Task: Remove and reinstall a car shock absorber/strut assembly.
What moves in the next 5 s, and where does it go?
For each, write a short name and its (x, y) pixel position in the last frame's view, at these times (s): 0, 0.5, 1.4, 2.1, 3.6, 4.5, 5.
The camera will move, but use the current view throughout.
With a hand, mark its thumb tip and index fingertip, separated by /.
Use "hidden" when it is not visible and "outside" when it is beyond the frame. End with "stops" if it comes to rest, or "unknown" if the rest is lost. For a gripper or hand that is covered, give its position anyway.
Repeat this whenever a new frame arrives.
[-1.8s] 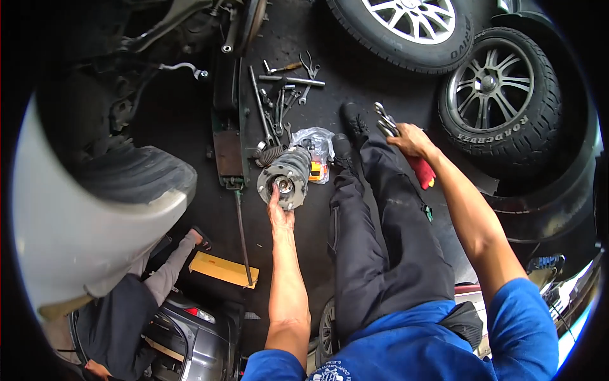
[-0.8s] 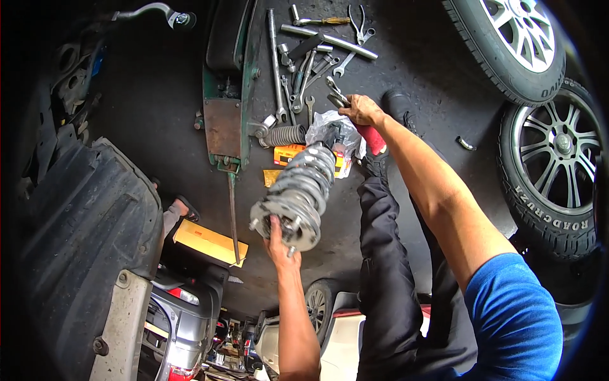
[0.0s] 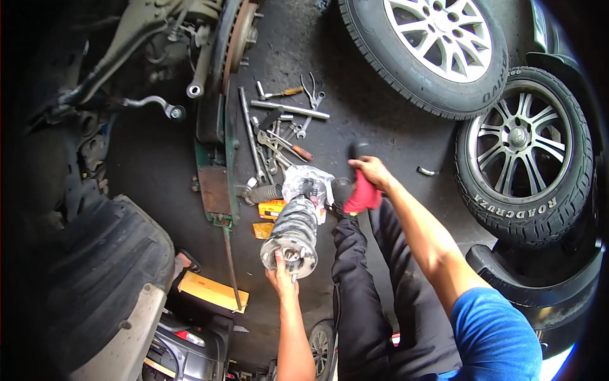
coil spring strut assembly: (294, 231) (284, 162) (296, 134) (317, 147) stops
red cloth with yellow trim: (363, 194) (422, 191) (418, 161) (419, 136) hidden hidden hidden
wheel with bright silver alloy rim: (438, 24) (438, 24) (438, 24) (451, 14) outside stops
left hand: (278, 251)/(275, 245) (266, 145)/(266, 146) (334, 108)/(322, 116) (369, 69)/(381, 65) (352, 358)/(360, 354) (460, 341)/(469, 335) (482, 333)/(490, 329)
right hand: (351, 162)/(355, 166) (410, 159)/(413, 160) (443, 137)/(437, 139) (452, 124)/(444, 117) (571, 236)/(562, 229) unknown

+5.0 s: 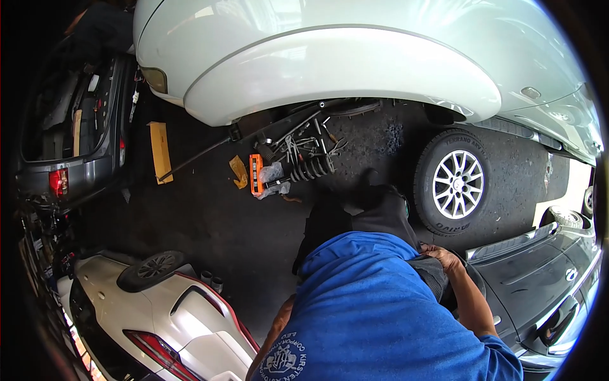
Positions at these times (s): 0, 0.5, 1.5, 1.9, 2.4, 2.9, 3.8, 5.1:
coil spring strut assembly: (306, 170) (306, 170) (303, 171) (301, 175) (299, 173) (314, 157) (313, 146) (306, 141)
red cloth with yellow trim: hidden (287, 293) (318, 140) (321, 161) (319, 157) (332, 126) hidden (337, 140)
left hand: (294, 299)/(299, 303) (290, 260)/(293, 266) (317, 157)/(303, 161) (312, 172)/(302, 181) (311, 167)/(297, 175) (309, 159)/(303, 166) (300, 159)/(301, 156) (300, 149)/(297, 141)
right hand: (424, 252)/(422, 256) (424, 224)/(428, 228) (322, 148)/(319, 145) (323, 169)/(316, 163) (322, 165)/(317, 157) (319, 137)/(325, 126) (319, 124)/(314, 129) (330, 128)/(320, 127)

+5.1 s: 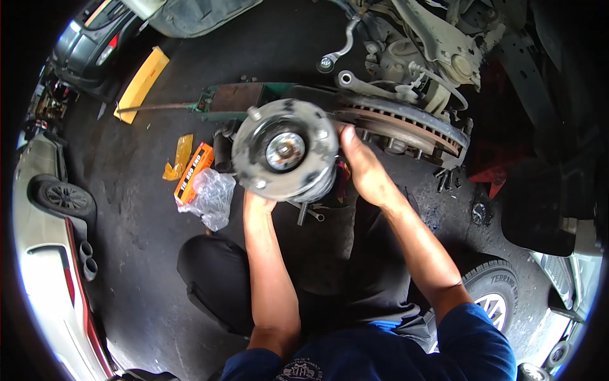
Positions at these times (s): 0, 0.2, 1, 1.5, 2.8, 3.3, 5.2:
coil spring strut assembly: (288, 157) (279, 172) (259, 181) (241, 178) (283, 150) (294, 157) (292, 148)
red cloth with yellow trim: (343, 176) (347, 178) (399, 186) (384, 202) hidden hidden hidden
left hand: (265, 160)/(272, 146) (248, 169)/(251, 154) (226, 173)/(236, 161) (209, 171)/(222, 162) (265, 141)/(268, 133) (283, 143)/(286, 131) (284, 162)/(289, 151)
right hand: (347, 135)/(326, 129) (347, 178)/(345, 173) (398, 206)/(398, 196) (381, 229)/(383, 219) (313, 118)/(306, 107) (319, 125)/(315, 121) (305, 126)/(299, 112)

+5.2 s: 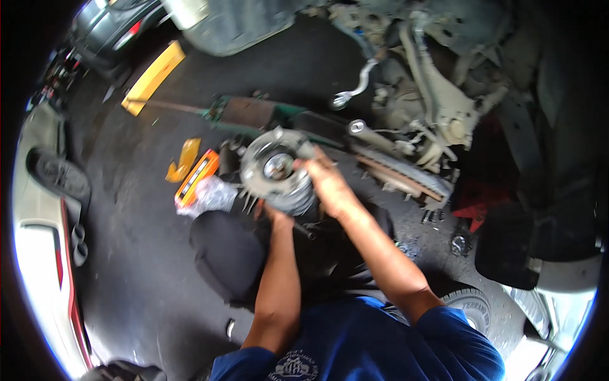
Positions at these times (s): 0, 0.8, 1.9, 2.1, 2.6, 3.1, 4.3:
coil spring strut assembly: (282, 174) (283, 198) (543, 230) (551, 223) (542, 223) (548, 140) (508, 62)
left hand: (272, 184)/(276, 174) (270, 194)/(284, 186) (534, 89)/(497, 66) (551, 103)/(517, 79) (544, 118)/(515, 97) (513, 64)/(494, 66) (460, 51)/(446, 55)
right hand: (300, 163)/(295, 147) (296, 205)/(297, 188) (549, 271)/(580, 271) (552, 258)/(583, 272) (560, 255)/(587, 261) unknown

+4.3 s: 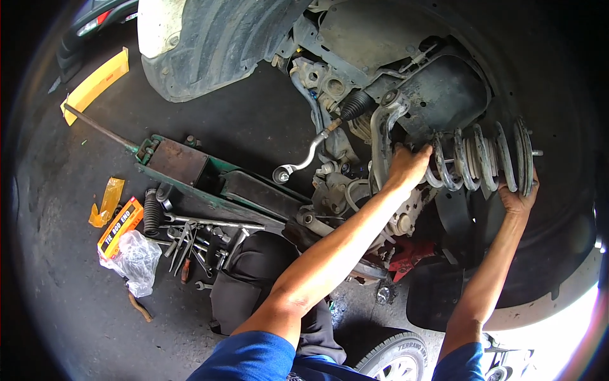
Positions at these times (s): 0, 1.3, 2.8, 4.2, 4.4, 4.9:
coil spring strut assembly: (466, 160) (461, 141) (441, 133) (435, 125) stops
left hand: (425, 147)/(408, 144) (443, 134)/(412, 134) (368, 176)/(367, 168) (368, 174)/(368, 164) (370, 176)/(371, 166) (362, 181)/(364, 173)
right hand: (528, 163)/(521, 152) (513, 129)/(507, 120) (504, 115)/(498, 111) (474, 126)/(470, 115) (473, 124)/(470, 114) (471, 121)/(467, 113)

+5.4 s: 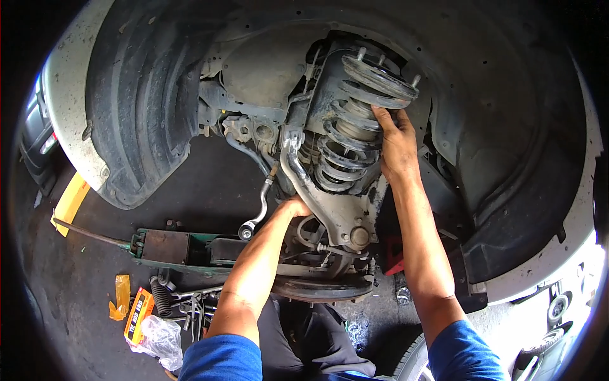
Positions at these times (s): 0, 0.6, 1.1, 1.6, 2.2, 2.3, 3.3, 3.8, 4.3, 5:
coil spring strut assembly: (360, 127) (363, 127) (364, 130) (361, 130) (351, 129) (352, 129) (345, 126) (351, 128) stops
left hand: (325, 206)/(324, 202) (329, 206)/(327, 203) (309, 191)/(315, 190) (307, 158)/(312, 157) (311, 164)/(304, 167) (310, 163)/(305, 167) (319, 210)/(318, 202) (316, 212)/(314, 204) (325, 215)/(322, 200) (326, 211)/(323, 202)
right hand: (383, 107)/(383, 101) (388, 107)/(386, 99) (387, 107)/(385, 99) (376, 108)/(383, 98) (374, 106)/(375, 95) (373, 106)/(375, 95) (367, 106)/(367, 93) (365, 107)/(368, 98) (368, 105)/(370, 100) (367, 93)/(369, 90)

